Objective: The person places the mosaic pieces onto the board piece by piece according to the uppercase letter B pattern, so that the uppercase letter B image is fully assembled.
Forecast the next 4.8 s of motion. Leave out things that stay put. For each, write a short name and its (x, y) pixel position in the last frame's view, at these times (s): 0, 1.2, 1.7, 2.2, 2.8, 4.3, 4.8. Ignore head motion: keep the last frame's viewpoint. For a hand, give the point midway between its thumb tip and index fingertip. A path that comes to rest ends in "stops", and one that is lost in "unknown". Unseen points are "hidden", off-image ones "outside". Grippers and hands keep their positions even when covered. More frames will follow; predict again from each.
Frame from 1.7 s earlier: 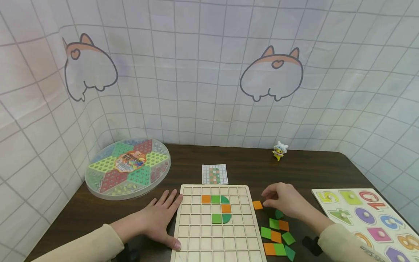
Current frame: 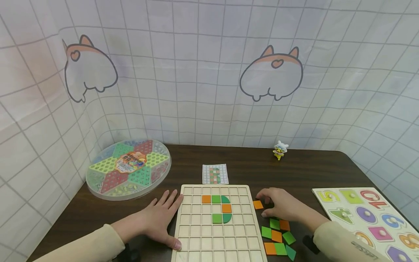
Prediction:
light green square tile: (274, 223) (271, 217) (269, 213) (247, 201) (218, 202) (206, 209) (206, 208)
right hand: (256, 204) (267, 217) (265, 213) (245, 201) (219, 201) (206, 209) (206, 208)

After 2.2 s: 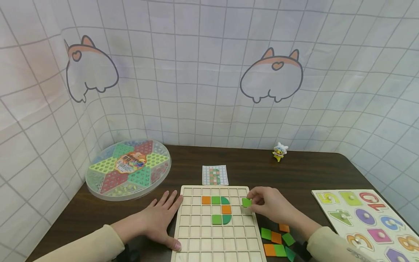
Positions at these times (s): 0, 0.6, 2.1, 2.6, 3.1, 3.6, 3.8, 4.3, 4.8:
light green square tile: (247, 202) (218, 203) (206, 209) stops
right hand: (245, 202) (218, 202) (206, 209) (206, 209) (207, 209) (237, 200) (251, 199) (256, 204) (255, 206)

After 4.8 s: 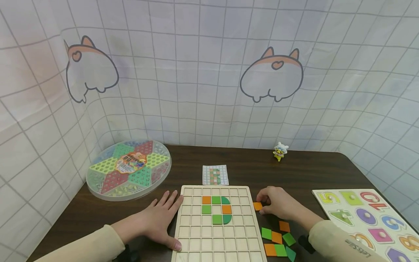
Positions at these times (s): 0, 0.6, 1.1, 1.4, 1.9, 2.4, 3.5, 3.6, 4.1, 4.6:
orange square tile: (258, 206) (261, 203) (254, 200) (240, 202) (218, 209) (209, 216) (206, 220) stops
right hand: (255, 206) (259, 202) (251, 199) (239, 201) (219, 207) (210, 216) (208, 219) (207, 219) (208, 218) (235, 204)

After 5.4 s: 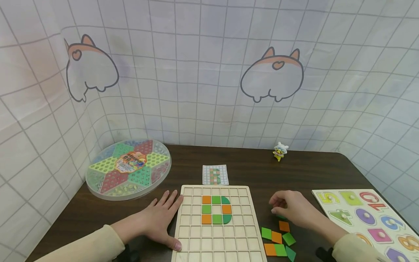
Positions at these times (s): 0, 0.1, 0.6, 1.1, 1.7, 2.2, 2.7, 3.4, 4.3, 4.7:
light green square tile: (266, 233) (266, 233) (266, 233) (266, 233) (267, 227) (266, 224) (252, 219) (213, 229) (207, 231) (206, 231)
right hand: (267, 206) (270, 206) (274, 209) (264, 219) (262, 227) (262, 224) (249, 218) (215, 227) (207, 230) (207, 229)

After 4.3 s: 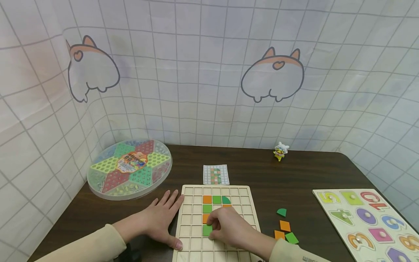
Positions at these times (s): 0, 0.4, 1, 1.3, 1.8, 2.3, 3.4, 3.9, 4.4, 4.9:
orange square tile: (285, 226) (285, 226) (285, 226) (285, 226) (285, 226) (285, 226) (283, 223) (282, 222) (266, 217) (235, 225)
right hand: (208, 230) (208, 229) (208, 230) (208, 230) (223, 219) (264, 213) (279, 222) (279, 221) (263, 217) (235, 224)

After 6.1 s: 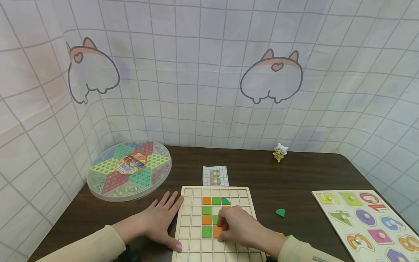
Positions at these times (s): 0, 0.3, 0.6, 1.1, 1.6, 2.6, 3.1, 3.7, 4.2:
dark green quarter-circle tile: (280, 213) (280, 213) (280, 213) (280, 213) (280, 212) (279, 211) (278, 212) (251, 216) (232, 229)
right hand: (219, 232) (218, 230) (218, 230) (218, 229) (248, 207) (275, 211) (275, 210) (248, 215) (230, 225)

